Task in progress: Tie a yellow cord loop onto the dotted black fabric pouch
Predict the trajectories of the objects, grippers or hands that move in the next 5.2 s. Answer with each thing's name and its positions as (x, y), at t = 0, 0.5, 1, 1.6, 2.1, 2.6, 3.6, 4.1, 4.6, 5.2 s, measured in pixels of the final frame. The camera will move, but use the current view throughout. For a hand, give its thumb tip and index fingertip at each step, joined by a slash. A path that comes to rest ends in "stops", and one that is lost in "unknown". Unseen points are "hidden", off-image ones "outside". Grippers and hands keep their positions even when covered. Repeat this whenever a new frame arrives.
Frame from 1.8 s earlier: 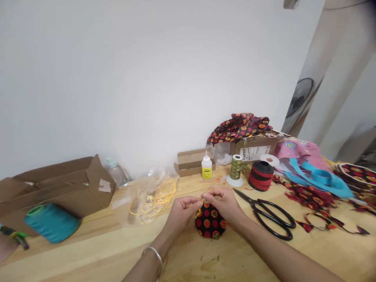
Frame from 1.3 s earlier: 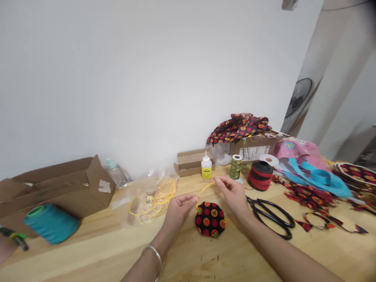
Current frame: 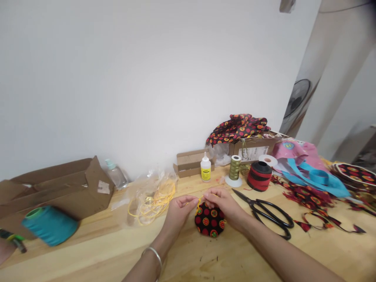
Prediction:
dotted black fabric pouch: (210, 220) (208, 227) (211, 225) (213, 220) (211, 223) (211, 224) (209, 227) (210, 235) (186, 250) (199, 249)
yellow cord loop: (200, 201) (198, 202) (196, 201) (198, 193) (198, 196) (196, 199) (200, 200) (198, 217) (185, 213) (201, 209)
left hand: (199, 200)/(200, 201) (199, 200)/(200, 201) (194, 197)/(199, 206) (182, 192)/(185, 190) (186, 194)/(190, 192) (194, 196)/(200, 191) (202, 202)/(204, 195) (192, 209)/(204, 214) (175, 196)/(190, 204) (205, 208)/(207, 213)
right hand: (204, 193)/(204, 203) (200, 201)/(194, 199) (199, 201)/(194, 196) (205, 190)/(204, 191) (206, 192)/(202, 196) (203, 197)/(199, 200) (200, 197)/(198, 203) (198, 204)/(197, 209) (191, 195)/(183, 197) (204, 197)/(195, 199)

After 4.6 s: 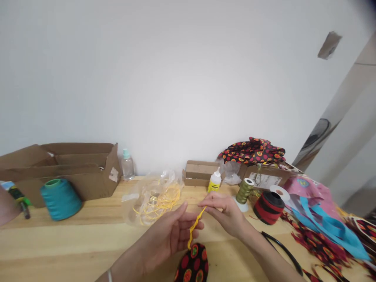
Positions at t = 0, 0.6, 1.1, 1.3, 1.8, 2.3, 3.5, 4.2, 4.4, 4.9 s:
dotted black fabric pouch: (193, 266) (203, 268) (201, 261) (201, 260) (202, 256) (202, 255) (203, 260) (204, 260) stops
yellow cord loop: (196, 224) (210, 224) (203, 216) (201, 212) (199, 218) (201, 209) (198, 216) (200, 216) (203, 216) (203, 218)
left hand: (188, 203)/(201, 216) (215, 225)/(215, 231) (205, 218)/(206, 226) (203, 217)/(206, 220) (200, 216)/(205, 222) (201, 216)/(209, 221) (199, 215)/(207, 217) (202, 215)/(209, 219) (205, 218)/(214, 222) (205, 220)/(214, 222)
right hand: (205, 207)/(196, 207) (215, 213)/(206, 212) (217, 205)/(213, 202) (226, 197)/(222, 192) (205, 229)/(199, 217) (203, 226)/(201, 217) (207, 225)/(198, 224) (209, 217)/(204, 218) stops

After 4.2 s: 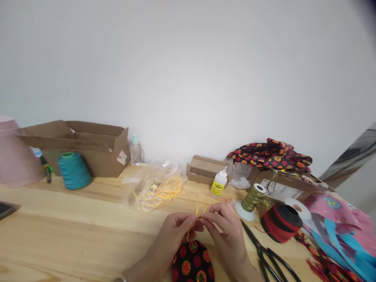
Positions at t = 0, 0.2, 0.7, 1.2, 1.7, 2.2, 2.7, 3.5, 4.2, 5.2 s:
yellow cord loop: (197, 215) (200, 215) (199, 217) (202, 215) (201, 221) (202, 221) (202, 223) (200, 225) (202, 213) (203, 225)
left hand: (199, 214)/(206, 220) (201, 218)/(210, 224) (201, 220)/(211, 224) (202, 223)/(203, 241) (202, 221)/(201, 241) (203, 223)/(205, 238) (203, 223)/(207, 235) (203, 220)/(201, 233) (198, 214)/(191, 232) (200, 229)/(202, 238)
right hand: (206, 218)/(200, 218) (206, 217)/(198, 220) (204, 218)/(199, 217) (204, 222)/(197, 221) (205, 222)/(203, 222) (206, 222)/(203, 219) (205, 221)/(202, 222) (206, 221)/(202, 225) (209, 213)/(205, 225) (208, 219)/(204, 220)

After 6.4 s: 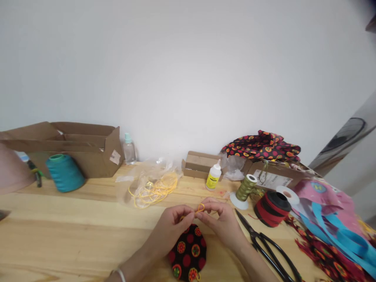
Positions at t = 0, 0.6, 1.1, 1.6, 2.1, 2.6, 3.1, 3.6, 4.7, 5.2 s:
dotted black fabric pouch: (188, 253) (190, 259) (186, 257) (185, 257) (183, 257) (183, 261) (180, 254) (179, 251) (184, 258) (189, 261)
yellow cord loop: (199, 208) (200, 210) (194, 212) (197, 207) (189, 206) (198, 220) (191, 209) (191, 207) (195, 206) (198, 211)
left hand: (195, 212)/(199, 220) (196, 214)/(192, 229) (199, 217)/(202, 210) (195, 214)/(198, 224) (187, 205)/(189, 216) (198, 224)/(196, 241) (189, 207)/(188, 216) (187, 205)/(189, 210) (191, 206)/(187, 223) (195, 212)/(188, 230)
right hand: (195, 213)/(195, 214) (197, 212)/(196, 219) (197, 209)/(198, 216) (195, 209)/(195, 217) (196, 211)/(193, 214) (200, 211)/(198, 216) (193, 213)/(191, 221) (194, 213)/(194, 221) (199, 205)/(195, 207) (193, 212)/(188, 215)

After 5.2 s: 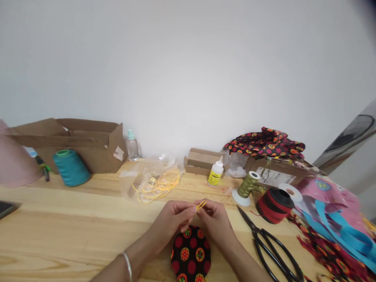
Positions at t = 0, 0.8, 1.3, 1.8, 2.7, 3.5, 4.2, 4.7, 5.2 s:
dotted black fabric pouch: (191, 254) (186, 246) (188, 251) (187, 249) (186, 247) (185, 244) (188, 248) stops
left hand: (197, 207)/(190, 224) (195, 209)/(196, 221) (198, 215)/(199, 229) (197, 210)/(198, 220) (197, 210)/(204, 209) (195, 208)/(195, 220) (196, 207)/(190, 222) (196, 207)/(193, 220) (196, 208)/(196, 220)
right hand: (195, 207)/(191, 210) (199, 209)/(198, 216) (202, 204)/(200, 210) (202, 207)/(200, 197) (200, 207)/(200, 210) (208, 206)/(203, 205) (209, 203)/(207, 207) (205, 207)/(200, 206) (202, 212)/(200, 213)

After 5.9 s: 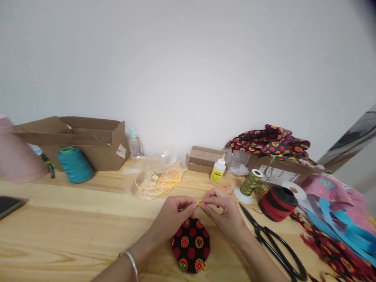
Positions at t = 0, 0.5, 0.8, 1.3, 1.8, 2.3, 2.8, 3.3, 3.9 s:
dotted black fabric pouch: (190, 245) (190, 246) (190, 245) (190, 245) (192, 246) (195, 250) stops
right hand: (202, 203)/(198, 204) (204, 210)/(204, 211) (203, 206)/(199, 209) (212, 198)/(207, 197) (208, 195)/(204, 198) (208, 196)/(209, 205) (203, 202)/(202, 209) (202, 204)/(200, 210) (204, 199)/(203, 208)

